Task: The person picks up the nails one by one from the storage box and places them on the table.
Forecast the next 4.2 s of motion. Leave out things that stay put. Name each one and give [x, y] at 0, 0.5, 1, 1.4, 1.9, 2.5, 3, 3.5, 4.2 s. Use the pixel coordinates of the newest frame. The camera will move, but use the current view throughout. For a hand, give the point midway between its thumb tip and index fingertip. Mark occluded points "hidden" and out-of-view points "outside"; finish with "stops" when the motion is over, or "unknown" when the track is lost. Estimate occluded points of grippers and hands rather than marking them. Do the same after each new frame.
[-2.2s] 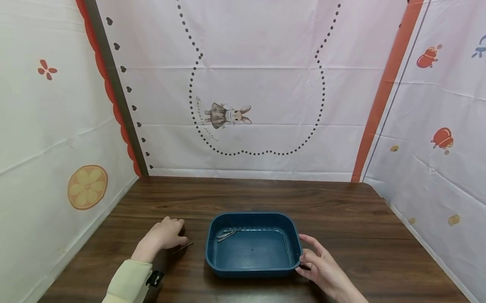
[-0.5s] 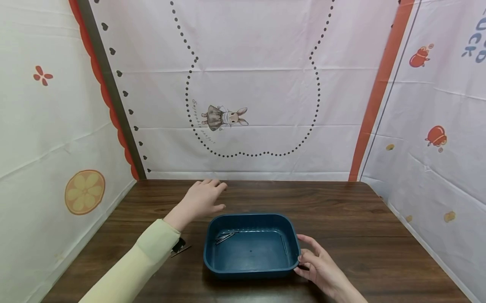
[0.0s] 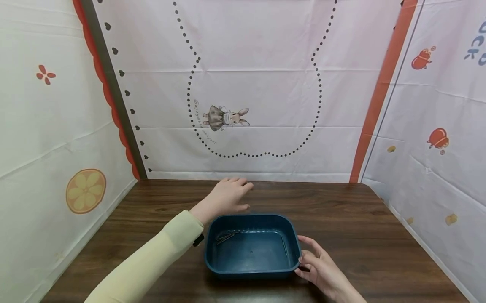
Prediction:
left hand: [248, 199] [262, 207] [275, 221] [277, 229] [278, 240] [278, 245] [281, 246] [279, 247] [279, 251]

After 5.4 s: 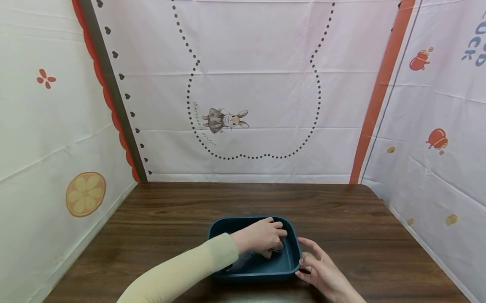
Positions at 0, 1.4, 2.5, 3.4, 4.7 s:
thin metal nail: [277, 251] hidden hidden [258, 208] [223, 203]
left hand: [274, 255] [270, 232] [264, 215] [247, 211] [210, 211]

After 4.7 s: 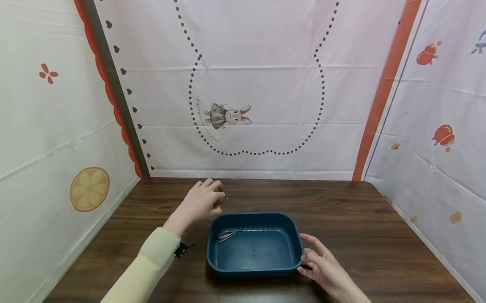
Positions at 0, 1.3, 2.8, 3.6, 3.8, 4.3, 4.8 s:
thin metal nail: [225, 199] hidden [186, 238] stops
left hand: [212, 207] [181, 229] [174, 245] stops

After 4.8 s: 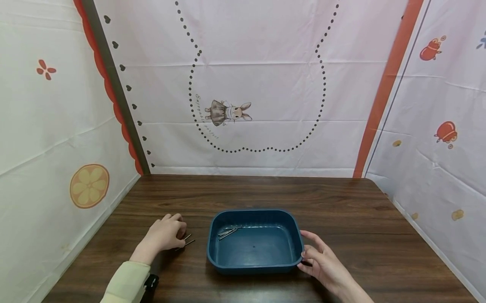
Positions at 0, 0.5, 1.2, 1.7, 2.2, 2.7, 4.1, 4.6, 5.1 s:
left hand: [175, 243] [175, 242] [179, 236] [183, 229] [188, 226] [190, 223] [196, 215] [196, 218] [198, 221]

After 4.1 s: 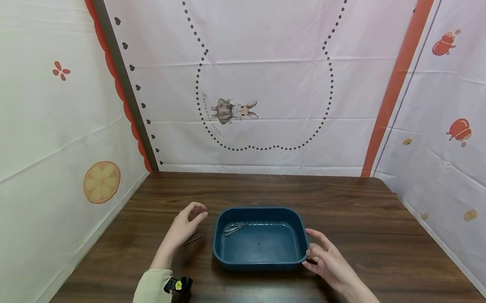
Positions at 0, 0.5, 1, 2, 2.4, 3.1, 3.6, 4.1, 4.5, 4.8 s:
left hand: [203, 212] [202, 215] [204, 217] [210, 227] [211, 229] [212, 234] stops
right hand: [304, 241] [303, 242] [304, 240] [304, 240] [304, 240] [303, 240] [303, 241] [307, 238] [309, 236] [314, 232]

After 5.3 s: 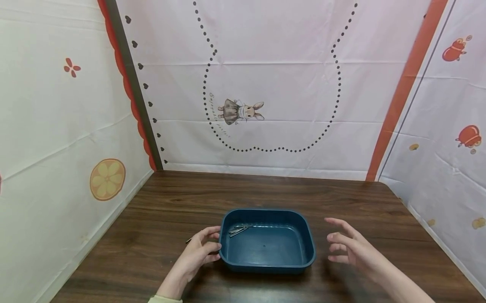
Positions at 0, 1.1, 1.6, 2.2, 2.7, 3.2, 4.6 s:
right hand: [326, 227] [319, 217] [316, 219] [311, 224] [309, 224] [304, 224] [286, 220]

